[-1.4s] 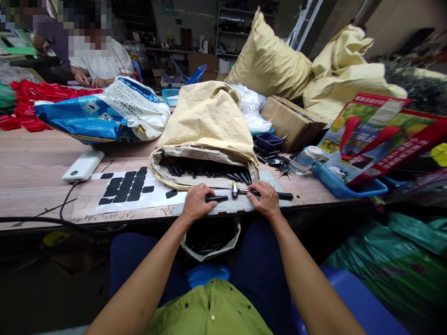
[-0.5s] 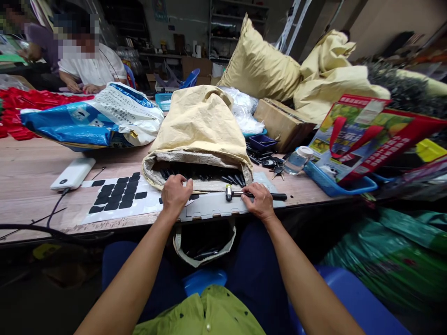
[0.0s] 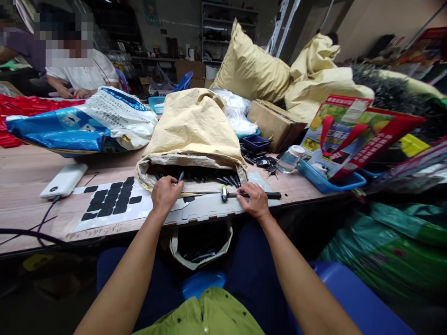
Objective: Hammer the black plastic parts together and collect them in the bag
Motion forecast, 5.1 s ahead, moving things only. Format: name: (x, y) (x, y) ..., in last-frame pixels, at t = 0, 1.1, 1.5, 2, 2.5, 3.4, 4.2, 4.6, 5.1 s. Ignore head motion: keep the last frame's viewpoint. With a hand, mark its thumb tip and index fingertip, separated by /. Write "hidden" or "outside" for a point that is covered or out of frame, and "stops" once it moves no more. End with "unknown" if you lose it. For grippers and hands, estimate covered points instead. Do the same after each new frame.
small hammer with black handle: (247, 195) (230, 197) (224, 200) (237, 193) (247, 195) stops
black plastic part: (180, 180) (204, 202) (202, 202) (204, 201) (204, 202) (204, 201) (205, 201) (209, 241) hidden
left hand: (183, 182)/(179, 184) (205, 205)/(206, 200) (205, 204)/(206, 199) (204, 204)/(205, 199) (203, 205)/(204, 200) (202, 205)/(203, 199) (204, 203)/(204, 200) (207, 244)/(210, 241) (215, 181)/(219, 178)
right hand: (239, 195)/(238, 193) (229, 194)/(224, 194) (221, 198)/(218, 198) (235, 193)/(231, 192) (240, 195)/(239, 194) stops

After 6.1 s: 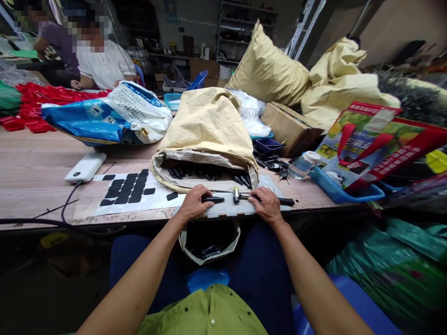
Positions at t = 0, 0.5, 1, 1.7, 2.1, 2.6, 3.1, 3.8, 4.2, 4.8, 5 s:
small hammer with black handle: (258, 197) (237, 197) (238, 197) (252, 194) stops
black plastic part: (213, 199) (215, 200) (215, 200) (215, 199) (216, 199) (217, 199) (216, 200) (221, 209) (216, 244) hidden hidden
left hand: (211, 203)/(212, 197) (214, 203)/(214, 197) (214, 203)/(214, 197) (209, 202)/(213, 197) (209, 202)/(213, 198) (210, 200)/(213, 199) (209, 200)/(213, 199) (219, 212)/(217, 209) (220, 238)/(220, 237) (201, 171)/(197, 171) (205, 189)/(205, 186)
right hand: (250, 197)/(249, 196) (234, 194)/(230, 194) (234, 195)/(231, 195) (245, 193)/(244, 193) stops

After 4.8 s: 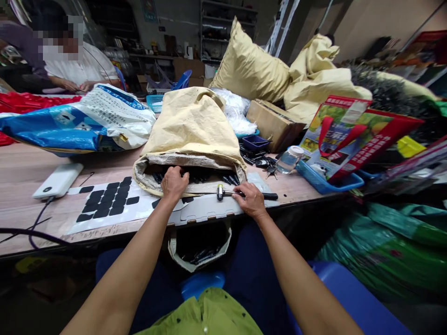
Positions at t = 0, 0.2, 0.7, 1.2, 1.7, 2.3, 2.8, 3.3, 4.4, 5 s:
small hammer with black handle: (242, 195) (242, 194) (242, 194) (221, 199) (229, 198) (239, 193) stops
black plastic part: hidden (196, 191) (205, 201) (202, 201) (204, 201) (205, 201) (206, 201) (206, 202) (206, 248) hidden
left hand: (187, 174)/(184, 174) (192, 192)/(192, 189) (202, 204)/(201, 199) (202, 204)/(200, 202) (201, 204)/(202, 199) (200, 203)/(201, 200) (200, 204)/(202, 200) (199, 203)/(200, 203) (206, 244)/(207, 244) (195, 179)/(191, 178)
right hand: (234, 194)/(234, 193) (234, 193)/(234, 193) (234, 193)/(234, 192) (216, 199)/(212, 196) (224, 196)/(220, 196) (232, 190)/(230, 189) stops

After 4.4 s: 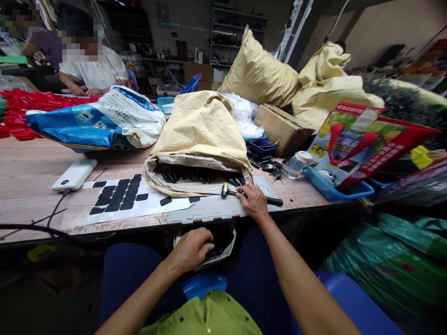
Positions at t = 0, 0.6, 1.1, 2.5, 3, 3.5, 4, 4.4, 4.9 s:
left hand: (211, 243)/(212, 244) (202, 179)/(199, 178) (212, 207)/(210, 201) (207, 207)/(209, 200) (210, 203)/(212, 200) (209, 202)/(208, 198) (207, 202)/(208, 201) (207, 204)/(208, 197) (208, 203)/(207, 201)
right hand: (239, 193)/(237, 191) (239, 192)/(237, 191) (239, 192)/(237, 191) (241, 190)/(237, 189) (236, 197)/(235, 190) (218, 202)/(218, 199) (217, 202)/(218, 200) (219, 203)/(218, 200) (238, 190)/(237, 187)

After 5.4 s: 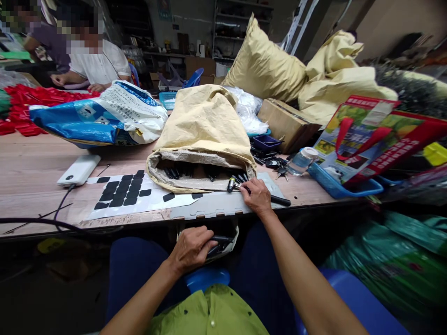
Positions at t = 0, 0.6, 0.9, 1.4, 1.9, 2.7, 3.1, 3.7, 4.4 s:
small hammer with black handle: (254, 192) (254, 192) (254, 194) (254, 189) (240, 198) (250, 194) stops
black plastic part: hidden hidden (206, 179) (215, 199) (214, 197) (211, 199) (212, 201) (212, 203) (219, 228)
left hand: (214, 240)/(212, 242) (211, 173)/(208, 175) (206, 184)/(205, 181) (216, 201)/(215, 196) (213, 200)/(215, 196) (209, 202)/(211, 195) (206, 204)/(211, 198) (207, 207)/(214, 200) (214, 232)/(219, 225)
right hand: (242, 187)/(241, 188) (242, 187)/(242, 188) (242, 191)/(242, 188) (244, 185)/(242, 184) (233, 195)/(227, 191) (242, 190)/(239, 187) stops

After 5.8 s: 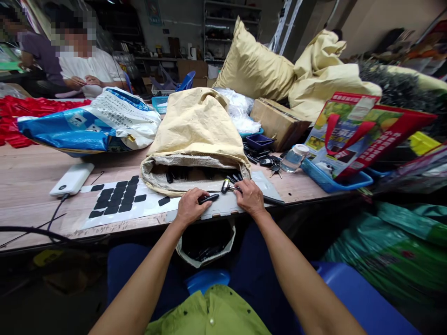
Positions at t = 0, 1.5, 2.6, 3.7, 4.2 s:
black plastic part: (209, 198) (209, 199) (216, 211) hidden hidden
black plastic part: hidden (169, 176) (169, 176) (173, 175) (211, 198)
left hand: (210, 201)/(209, 197) (208, 202)/(208, 198) (214, 209)/(215, 210) (176, 180)/(172, 180) (210, 200)/(208, 196)

